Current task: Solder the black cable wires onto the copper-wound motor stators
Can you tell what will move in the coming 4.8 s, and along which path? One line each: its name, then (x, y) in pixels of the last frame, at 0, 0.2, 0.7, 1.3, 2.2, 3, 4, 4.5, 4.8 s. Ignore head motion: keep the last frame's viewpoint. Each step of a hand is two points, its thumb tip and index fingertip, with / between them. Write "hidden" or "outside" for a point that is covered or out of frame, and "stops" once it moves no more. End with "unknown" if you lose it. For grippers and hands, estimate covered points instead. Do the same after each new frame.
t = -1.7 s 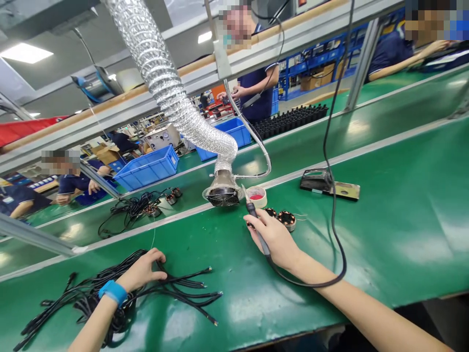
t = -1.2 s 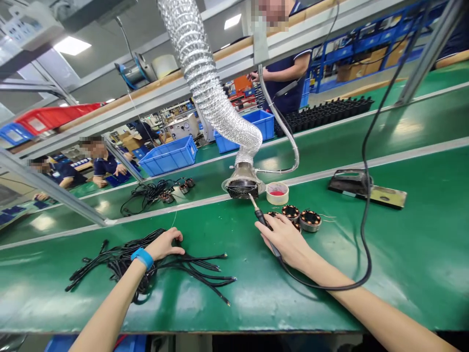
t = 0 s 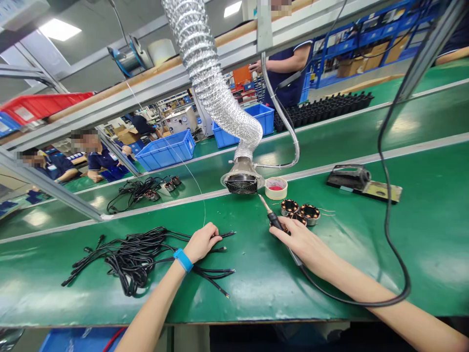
soldering iron: (278, 226) (290, 224) (257, 227) (257, 220) stops
copper-wound motor stator: (284, 225) (288, 225) (257, 231) (251, 224) (257, 219) (260, 216) stops
black cable: (216, 237) (221, 238) (222, 245) stops
thin solder wire: (198, 186) (199, 183) (187, 182) (194, 168) (188, 170) (196, 164) (189, 163) (189, 163) (196, 162)
left hand: (221, 237)/(218, 239) (224, 238)/(222, 240) (234, 230)/(231, 227) (249, 215)/(248, 222) (252, 229)/(245, 237) (254, 229)/(250, 236) (247, 220)/(245, 230) (249, 222)/(246, 228) (243, 215)/(246, 214)
right hand: (290, 235)/(270, 233) (301, 235)/(281, 230) (264, 236)/(250, 234) (250, 233)/(248, 222) (255, 234)/(254, 225) (258, 234)/(254, 225) (256, 237)/(251, 223) stops

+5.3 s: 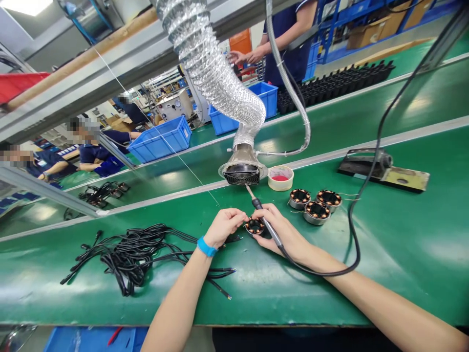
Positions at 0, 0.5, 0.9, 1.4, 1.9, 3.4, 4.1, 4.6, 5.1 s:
soldering iron: (262, 215) (266, 213) (266, 213) (268, 211) (268, 213) (247, 213) (254, 210) (284, 220) (282, 221)
black cable: (224, 242) (222, 242) (218, 236) (238, 242) (228, 232) (223, 232) (225, 225) stops
thin solder wire: (178, 156) (189, 154) (180, 156) (180, 162) (187, 158) (188, 153) (184, 155) stops
left hand: (247, 212)/(248, 221) (237, 245)/(231, 244) (234, 235)/(228, 239) (257, 246)/(251, 248) (249, 230)/(245, 233) (245, 226)/(247, 226) (242, 216)/(241, 222) (240, 212)/(238, 219) (240, 212)/(239, 218)
right hand: (259, 234)/(253, 220) (260, 232)/(255, 216) (260, 231)/(256, 216) (262, 227)/(258, 213) (260, 229)/(257, 215) (241, 224)/(232, 216) (249, 217)/(240, 209) (269, 210)/(259, 216) (264, 213)/(256, 219)

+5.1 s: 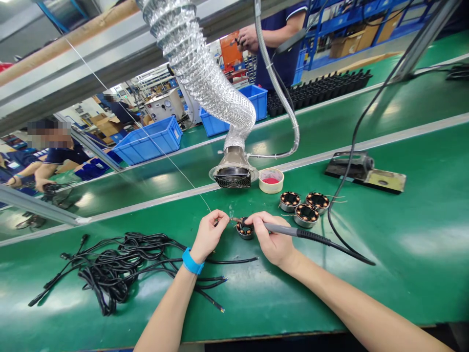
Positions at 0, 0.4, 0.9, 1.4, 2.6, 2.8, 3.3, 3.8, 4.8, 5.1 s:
soldering iron: (273, 227) (273, 223) (273, 226) (273, 226) (257, 222) (242, 217) (238, 218) (240, 218) (249, 216) (256, 215)
left hand: (230, 216)/(229, 223) (230, 216)/(229, 223) (229, 217)/(229, 223) (230, 217)/(229, 223) (231, 218)/(230, 224) (232, 219)/(231, 225) (232, 220)/(232, 226) (232, 220)/(229, 228) (234, 227)/(233, 233) (233, 227)/(232, 233)
right hand: (255, 218)/(247, 225) (259, 214)/(251, 220) (255, 217)/(247, 224) (259, 217)/(249, 222) (246, 215)/(239, 213) (237, 218)/(228, 209) (236, 221)/(222, 211) (238, 222)/(226, 213) (243, 224)/(236, 209) (248, 214)/(244, 206)

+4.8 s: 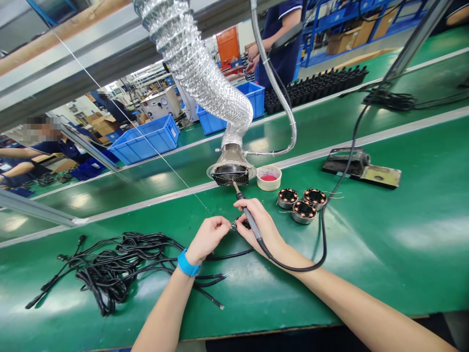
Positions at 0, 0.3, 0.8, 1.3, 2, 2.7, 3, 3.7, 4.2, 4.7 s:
soldering iron: (247, 213) (254, 212) (278, 230) (276, 228) (278, 226) (251, 222) (240, 219) (242, 219) (243, 221) (251, 214)
right hand: (241, 222)/(234, 207) (246, 211)/(242, 203) (262, 218)/(253, 232) (260, 217)/(252, 232) (264, 214)/(253, 227) (242, 220)/(235, 216) (237, 223)/(225, 212) (241, 225)/(229, 214) (240, 226)/(229, 216) (247, 227)/(238, 208)

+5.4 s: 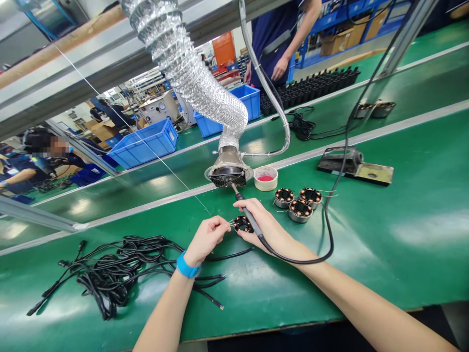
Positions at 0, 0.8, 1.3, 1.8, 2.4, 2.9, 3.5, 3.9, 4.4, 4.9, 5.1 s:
soldering iron: (246, 212) (245, 214) (275, 238) (272, 237) (275, 234) (271, 233) (265, 234) (264, 234) (257, 231) (239, 224) (243, 222)
right hand: (244, 231)/(235, 207) (239, 230)/(233, 208) (261, 223)/(254, 239) (255, 224)/(249, 237) (259, 218)/(252, 233) (256, 219)/(249, 231) (249, 222)/(244, 228) (249, 221)/(244, 229) (244, 223)/(241, 227) (239, 228)/(225, 219) (240, 226)/(228, 218)

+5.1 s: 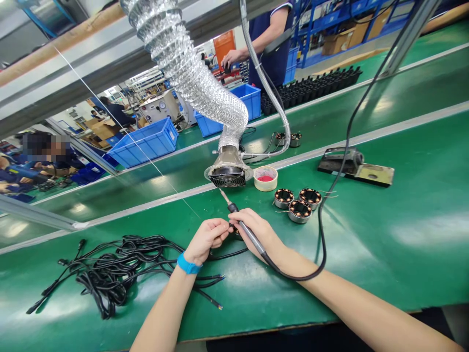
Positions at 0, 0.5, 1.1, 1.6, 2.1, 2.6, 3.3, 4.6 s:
soldering iron: (242, 223) (241, 223) (270, 223) (308, 217) (297, 220) (243, 224) (249, 218) (254, 219)
copper-wound motor stator: (235, 230) (227, 221) (216, 210) stops
copper-wound motor stator: (299, 211) (299, 211) (299, 211) (294, 212) (289, 218) (241, 230) (247, 228) (248, 227)
black cable: (212, 242) (209, 242) (205, 233) (201, 238) (204, 228) stops
left hand: (231, 224)/(232, 232) (218, 213)/(220, 218) (198, 204)/(199, 208) (190, 213)/(198, 220) (238, 258)/(240, 260) (231, 224)/(234, 231) (242, 220)/(244, 227) (253, 247)/(242, 239)
right hand: (239, 226)/(227, 219) (239, 227)/(229, 215) (266, 225)/(257, 215) (297, 218)/(294, 203) (291, 223)/(282, 210) (246, 235)/(231, 227) (249, 236)/(238, 218) (251, 235)/(242, 217)

